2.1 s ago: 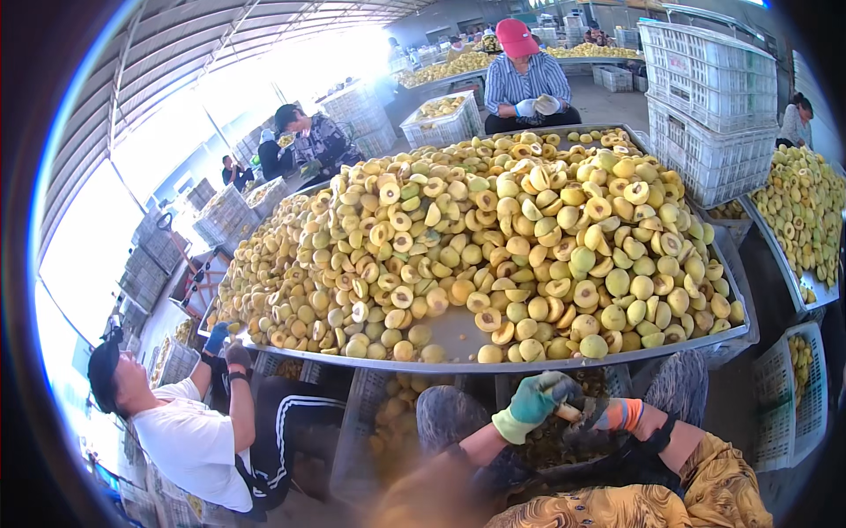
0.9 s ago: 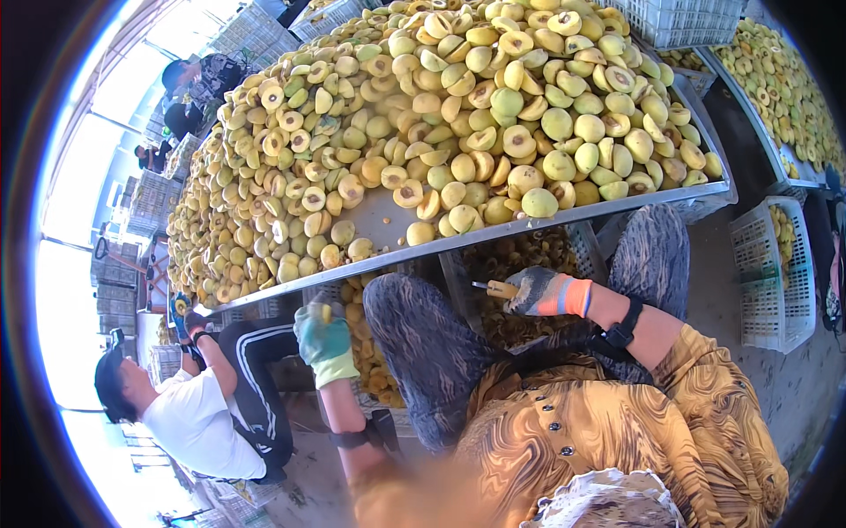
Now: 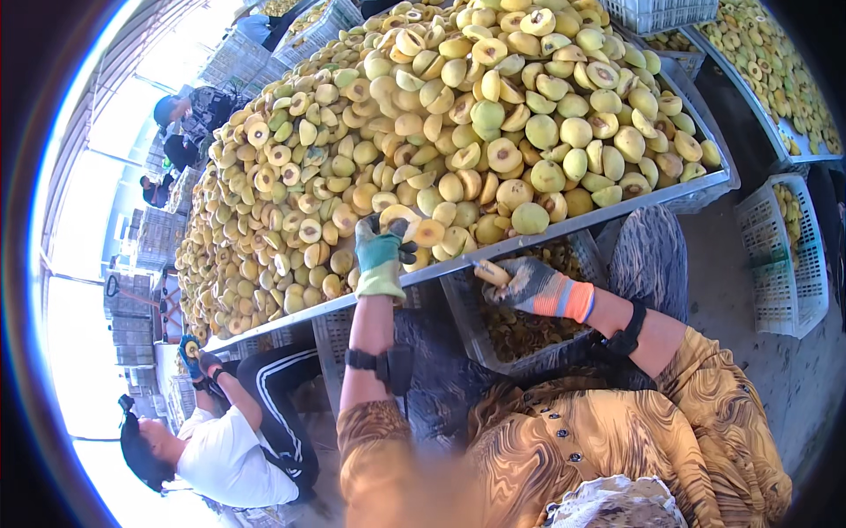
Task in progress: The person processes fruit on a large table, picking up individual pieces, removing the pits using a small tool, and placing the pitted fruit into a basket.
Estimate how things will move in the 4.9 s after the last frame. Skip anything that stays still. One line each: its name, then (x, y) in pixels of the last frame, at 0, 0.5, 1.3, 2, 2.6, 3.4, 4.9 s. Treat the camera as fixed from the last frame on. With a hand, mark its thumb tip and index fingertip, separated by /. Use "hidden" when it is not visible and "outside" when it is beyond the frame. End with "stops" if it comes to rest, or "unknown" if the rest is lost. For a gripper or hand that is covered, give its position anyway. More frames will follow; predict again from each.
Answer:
wooden-handled pitting tool: (490, 272) (488, 258) (489, 284) (494, 303) (503, 292) (497, 257) (487, 304)
yellow peach half: (398, 222) (444, 264) (464, 271) (483, 277) (337, 331) hidden hidden
yellow peach half: (428, 234) (428, 234) (428, 234) (428, 234) (428, 234) (425, 237) (477, 284)
left hand: (403, 220)/(389, 216) (439, 257)/(439, 235) (459, 254)/(458, 238) (464, 245)/(487, 249) (317, 316)/(321, 301) (423, 247)/(428, 222) (460, 256)/(481, 267)
right hand: (487, 290)/(476, 273) (484, 279)/(476, 259) (486, 304)/(475, 289) (508, 317)/(499, 335) (508, 312)/(521, 306) (485, 281)/(482, 264) (499, 323)/(493, 337)

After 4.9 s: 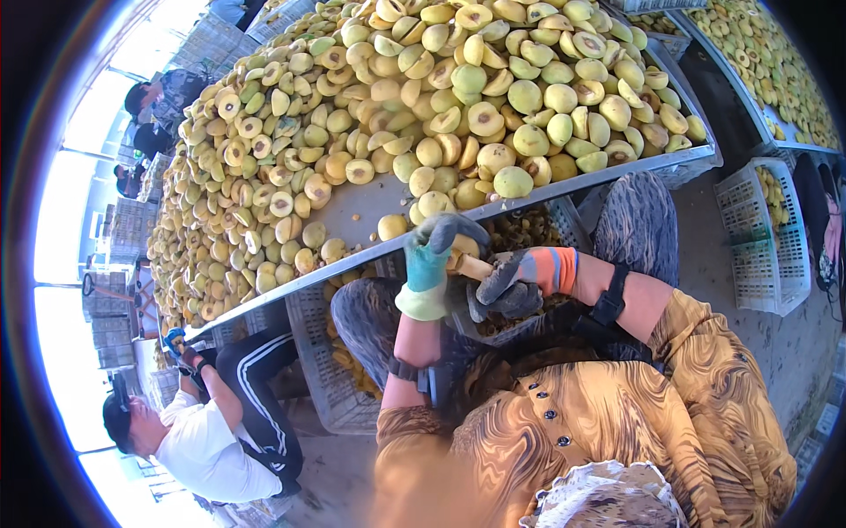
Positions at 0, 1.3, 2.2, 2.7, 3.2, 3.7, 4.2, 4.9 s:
wooden-handled pitting tool: (473, 268) (476, 225) (475, 239) (477, 249) (485, 250) (480, 258) (474, 272) (476, 221)
yellow peach half: (419, 214) (399, 202) (439, 221) (460, 231) (371, 259) hidden hidden hidden
yellow peach half: (360, 170) (360, 170) (360, 170) (360, 170) (360, 170) (360, 170) (390, 166) (416, 199)
left hand: (445, 216)/(467, 228) (376, 191)/(396, 175) (442, 204)/(443, 194) (437, 200)/(452, 203) (325, 245)/(354, 226) (326, 215)/(311, 205) (399, 167)/(376, 154) (390, 183)/(412, 172)
right hand: (487, 287)/(480, 304) (472, 246)/(463, 230) (471, 260)/(455, 240) (486, 278)/(481, 291) (490, 275)/(492, 282) (482, 278)/(483, 268) (483, 289)/(481, 278) (471, 243)/(456, 227)

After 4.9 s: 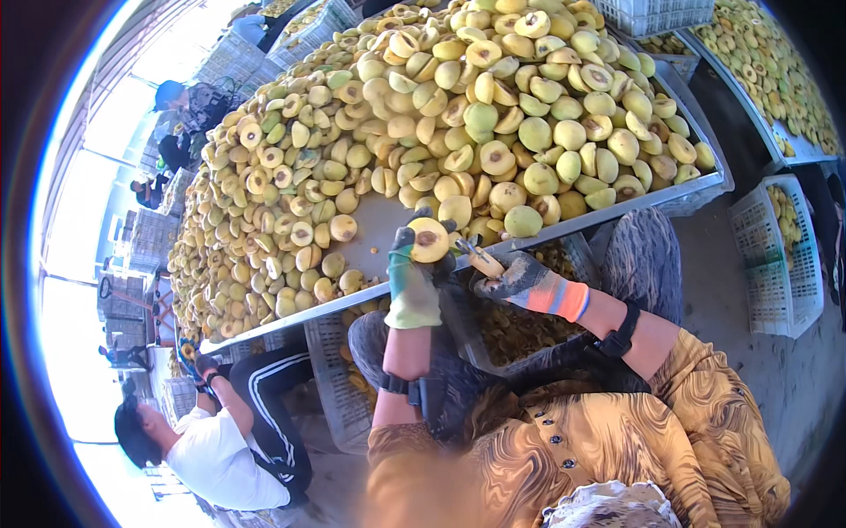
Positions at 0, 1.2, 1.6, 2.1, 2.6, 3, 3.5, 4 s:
wooden-handled pitting tool: (484, 261) (487, 272) (491, 284) (495, 289) (486, 278) (485, 262) (493, 248) (486, 265)
yellow peach half: (427, 240) (448, 254) (480, 262) (374, 289) hidden hidden hidden hidden
yellow peach half: hidden (422, 234) (422, 234) (422, 234) (422, 234) (425, 232) (451, 254) (459, 261)
left hand: (402, 225)/(424, 214) (460, 231)/(458, 222) (460, 237)/(481, 241) (345, 273)/(364, 260) (414, 239)/(398, 211) (426, 224)/(422, 220) (441, 238)/(448, 227) (447, 237)/(458, 231)
right hand: (479, 283)/(465, 267) (478, 291)/(465, 269) (509, 294)/(497, 322) (495, 319)/(494, 320) (483, 301)/(489, 297) (483, 285)/(471, 263) (485, 276)/(475, 251) (476, 283)/(468, 264)

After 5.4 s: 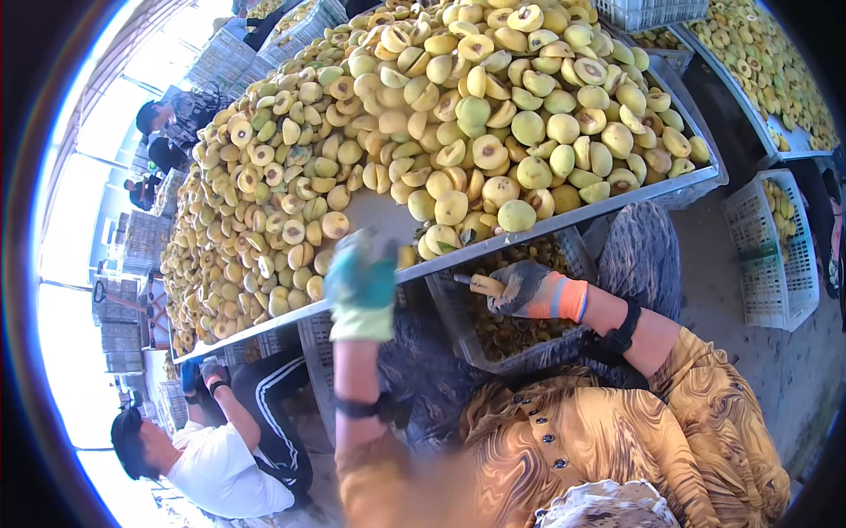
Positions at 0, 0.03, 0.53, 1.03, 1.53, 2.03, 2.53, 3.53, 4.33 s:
wooden-handled pitting tool: (485, 285) (482, 281) (490, 251) (471, 265) (476, 260) (471, 267) (475, 276) (474, 275) (471, 296)
yellow peach half: hidden hidden (395, 212) (429, 260) (439, 250) (443, 255) (438, 266) (323, 361) hidden
left hand: (393, 248)/(363, 232) (415, 234)/(383, 213) (374, 201)/(398, 189) (400, 238)/(422, 229) (418, 240)/(422, 228) (427, 241)/(425, 239) (452, 241)/(450, 229) (315, 332)/(328, 343) (356, 223)/(341, 214)
right hand: (491, 306)/(487, 298) (491, 301)/(486, 294) (488, 271)/(477, 250) (468, 293)/(457, 262) (466, 283)/(461, 266) (468, 291)/(459, 270) (473, 298)/(465, 284) (473, 306)/(482, 307) (477, 317)/(478, 308)

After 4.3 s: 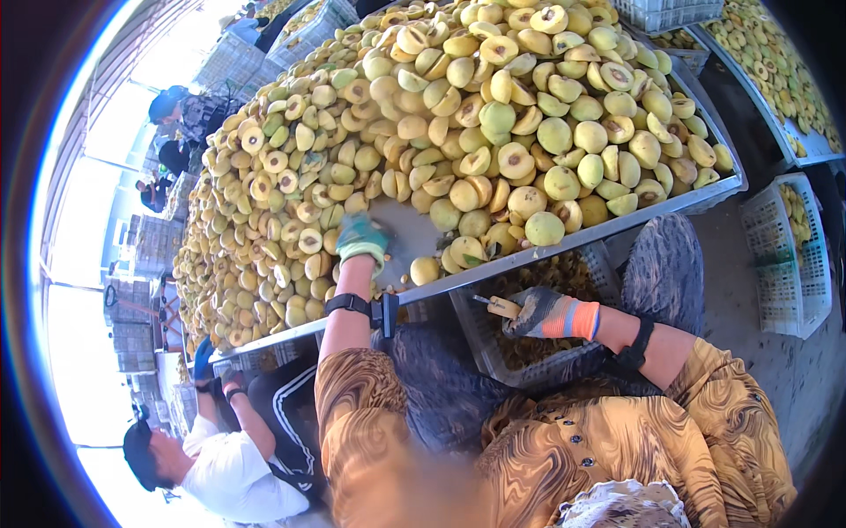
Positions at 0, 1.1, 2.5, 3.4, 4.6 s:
wooden-handled pitting tool: (501, 306) (502, 275) (509, 295) (516, 306) (514, 278)
yellow peach half: hidden (476, 263) (492, 269) hidden hidden
left hand: (383, 227)/(366, 217) (472, 236)/(480, 234) (473, 234)/(492, 234) (446, 166)/(409, 152) (448, 188)/(438, 171)
right hand: (507, 328)/(508, 318) (495, 295)/(489, 272) (503, 318)/(525, 320) (521, 325)/(522, 314) (522, 298)/(503, 272)

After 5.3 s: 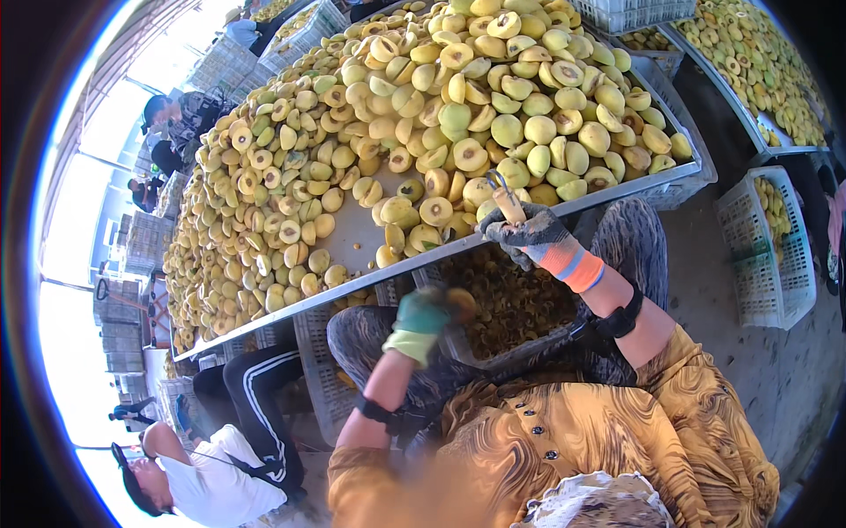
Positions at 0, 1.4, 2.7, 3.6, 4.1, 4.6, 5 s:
wooden-handled pitting tool: (508, 203) (467, 244) (468, 278) (469, 285) (480, 248) (471, 244) (464, 258)
yellow peach half: (435, 211) (425, 237) (453, 257) hidden hidden hidden hidden
yellow peach half: hidden hidden (381, 215) (381, 215) (393, 196) (446, 246) (446, 239)
left hand: (453, 295)/(445, 289) (425, 229)/(413, 211) (442, 227)/(465, 236) (348, 254)/(325, 240) (391, 190)/(392, 179) (427, 217)/(442, 212) (432, 214)/(444, 216)
right hand: (497, 230)/(492, 228) (461, 257)/(456, 245) (478, 296)/(471, 315) (476, 303)/(479, 291) (471, 270)/(463, 252) (463, 271)/(465, 233) (461, 276)/(449, 259)

